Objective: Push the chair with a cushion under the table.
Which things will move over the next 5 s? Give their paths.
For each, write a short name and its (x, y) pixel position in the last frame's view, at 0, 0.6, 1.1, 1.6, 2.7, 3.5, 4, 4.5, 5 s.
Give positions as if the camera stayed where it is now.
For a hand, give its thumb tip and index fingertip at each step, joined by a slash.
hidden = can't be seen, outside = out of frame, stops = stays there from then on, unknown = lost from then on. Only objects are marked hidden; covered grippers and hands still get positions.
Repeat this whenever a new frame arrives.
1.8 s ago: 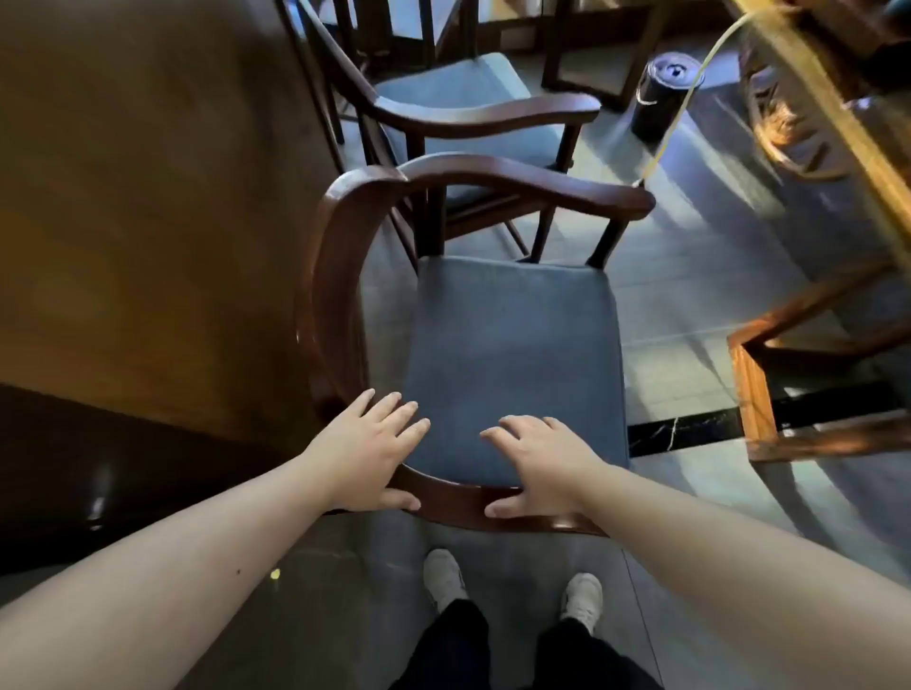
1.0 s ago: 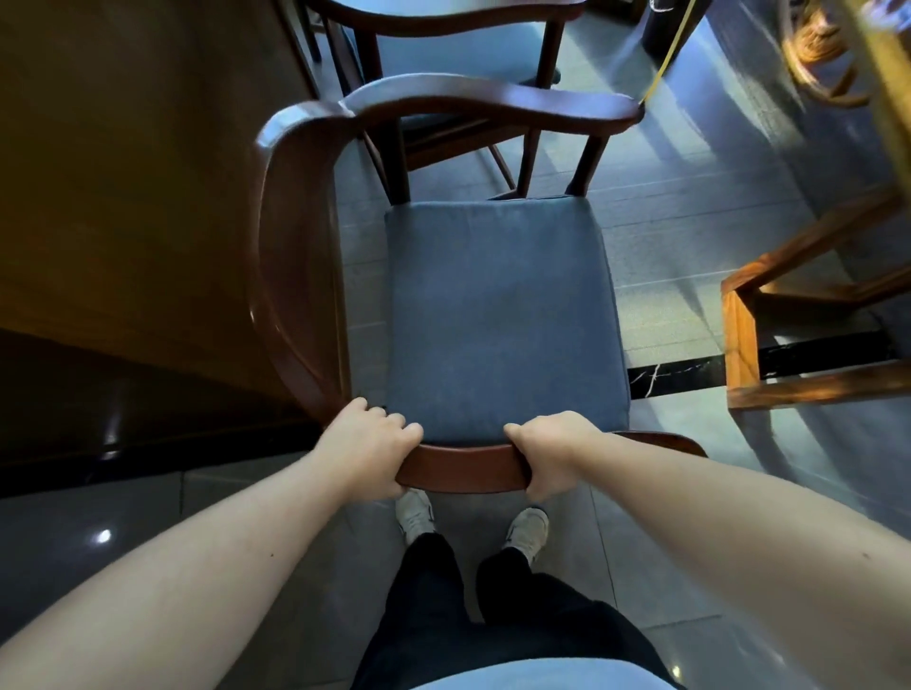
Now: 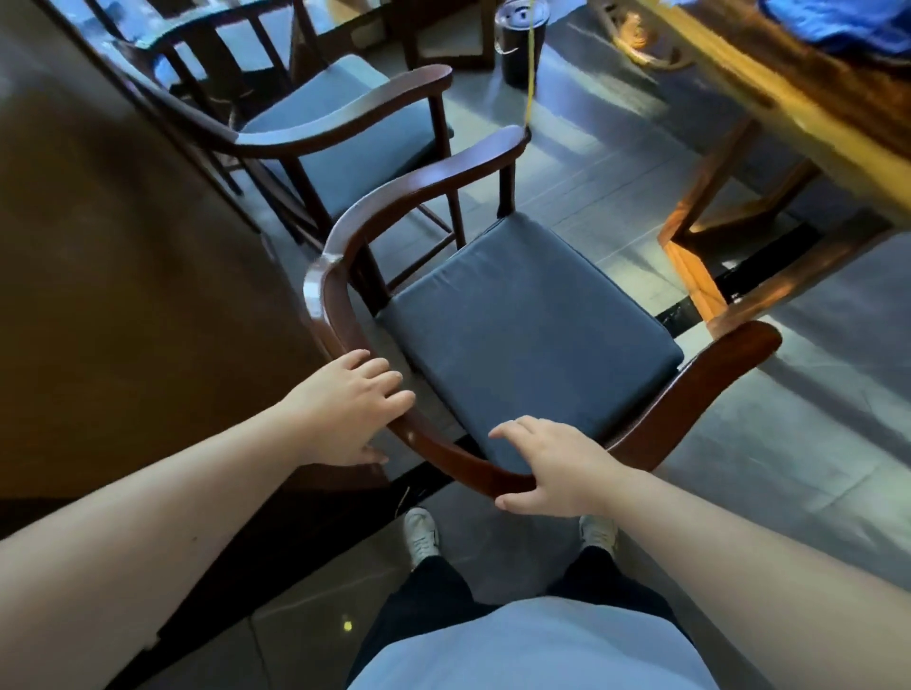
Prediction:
wooden armchair with blue cushion: (520, 334) (505, 333) (562, 324) (574, 322) (573, 262) (578, 264) (596, 267) (597, 267) (603, 244)
left hand: (389, 464)/(407, 401) (376, 400)/(376, 388) (507, 427)/(498, 405) (463, 387)/(475, 373) (431, 219)/(444, 219) (464, 258)/(464, 244) (502, 256)/(508, 249) (478, 233)/(481, 221) (478, 160)/(492, 154)
right hand: (497, 499)/(491, 433) (518, 512)/(523, 492) (680, 493)/(662, 477) (619, 476)/(593, 433) (480, 287)/(496, 285) (593, 371)/(587, 355) (626, 358)/(617, 344) (536, 280)/(550, 294) (512, 207)/(531, 215)

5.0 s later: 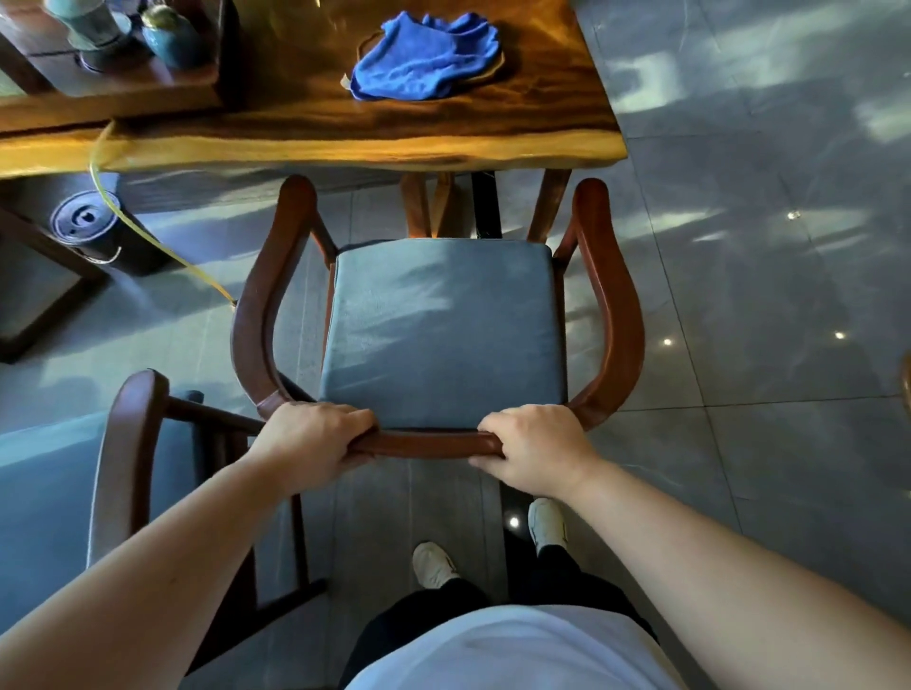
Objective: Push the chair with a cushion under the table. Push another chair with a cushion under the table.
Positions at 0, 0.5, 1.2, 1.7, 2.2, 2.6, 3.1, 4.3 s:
wooden armchair with blue cushion: (444, 334) (440, 335) (453, 323) (455, 318) (433, 312) stops
left hand: (374, 454)/(373, 429) (488, 446)/(473, 436) (541, 415)/(519, 405) (522, 427)/(496, 383) (293, 590)/(234, 566) outside/(44, 675) outside (116, 654)/(92, 662)
right hand: (470, 456)/(483, 436) (595, 439)/(589, 421) (643, 373)/(624, 371) (575, 419)/(512, 365) (383, 492)/(301, 465) (224, 543)/(132, 537) (150, 577)/(78, 566) (105, 541)/(154, 487)

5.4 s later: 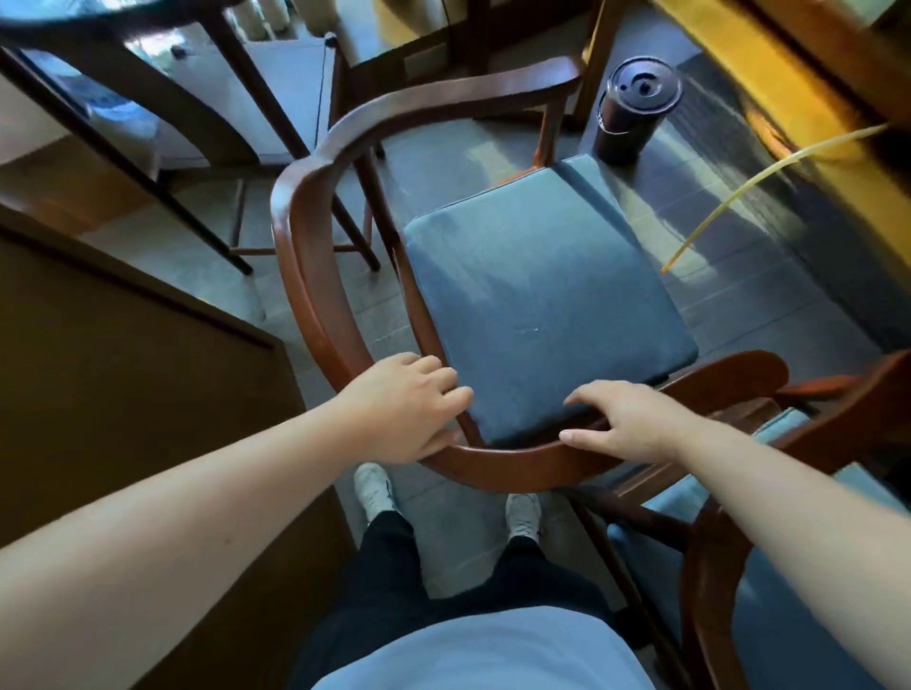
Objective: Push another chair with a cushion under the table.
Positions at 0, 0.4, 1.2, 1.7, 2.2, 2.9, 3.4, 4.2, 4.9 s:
wooden armchair with blue cushion: (541, 299) (489, 272) (482, 221) (462, 191) (487, 184) (557, 205) (589, 224) (579, 234) (576, 226)
left hand: (468, 431)/(469, 393) (340, 328)/(362, 303) (352, 235)/(378, 225) (264, 250)/(322, 236) (315, 206)/(327, 194) (403, 238)/(404, 207) (440, 238)/(447, 215) (433, 249)/(457, 221) (418, 197)/(444, 187)
right hand: (562, 435)/(567, 404) (426, 400)/(453, 369) (418, 367)/(456, 345) (293, 330)/(351, 333) (335, 290)/(355, 301) (443, 327)/(472, 327) (486, 316)/(516, 322) (463, 320)/(516, 316) (436, 253)/(464, 250)

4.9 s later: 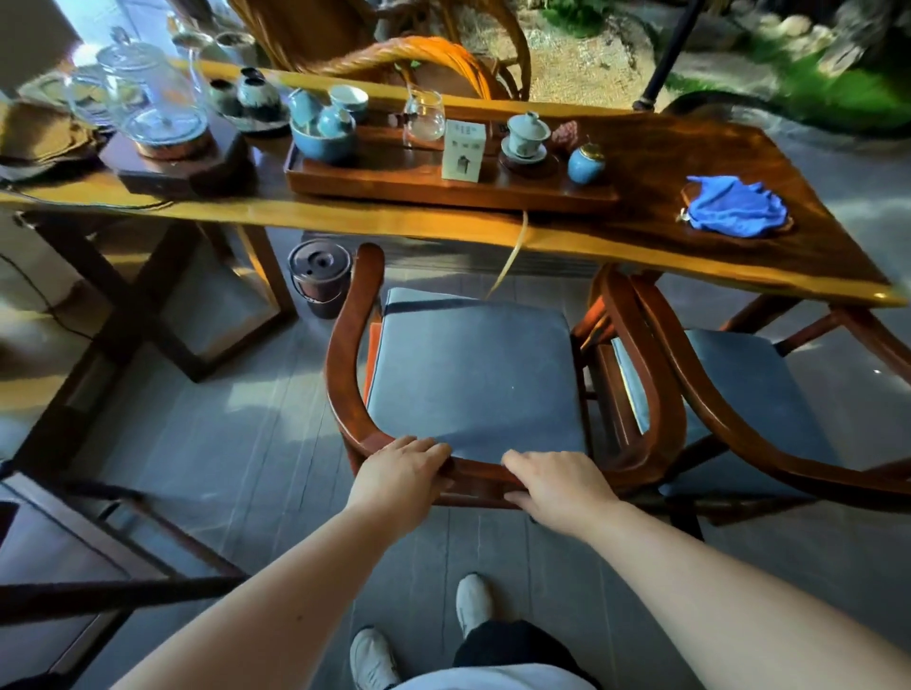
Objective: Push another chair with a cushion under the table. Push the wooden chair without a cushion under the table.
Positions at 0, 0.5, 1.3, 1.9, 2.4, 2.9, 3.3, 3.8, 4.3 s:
wooden armchair with blue cushion: (477, 377) (487, 369) (330, 355) stops
wooden chair without cushion: (57, 569) (57, 569) (57, 569) (57, 569) outside outside outside outside outside
left hand: (451, 476)/(447, 450) (477, 468)/(472, 443) (101, 638)/(55, 576) outside outside outside outside outside outside
right hand: (502, 490)/(512, 465) (529, 483)/(529, 456) (183, 580)/(140, 507) outside outside outside outside (54, 579)/(50, 567) (40, 579)/(58, 574)

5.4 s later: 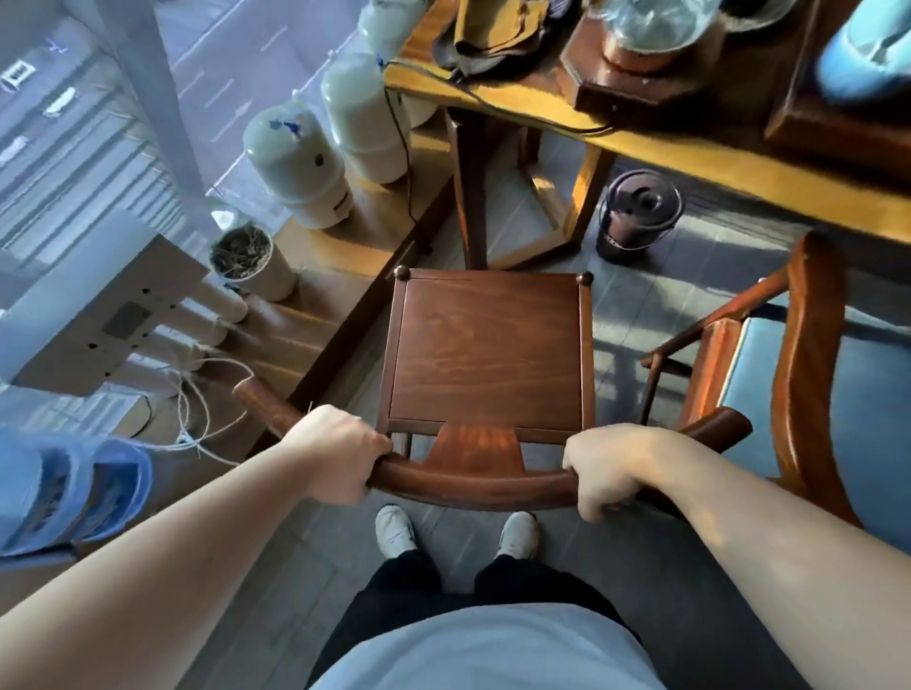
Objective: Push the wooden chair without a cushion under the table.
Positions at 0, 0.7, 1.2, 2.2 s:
wooden chair without cushion: (491, 353) (491, 357) (516, 352) (584, 310)
left hand: (363, 475)/(380, 459) (349, 409)/(364, 409) (377, 385)/(386, 387) (461, 359)/(460, 339)
right hand: (591, 520)/(589, 505) (519, 562)/(538, 543) (532, 515)/(551, 508) (621, 445)/(640, 436)

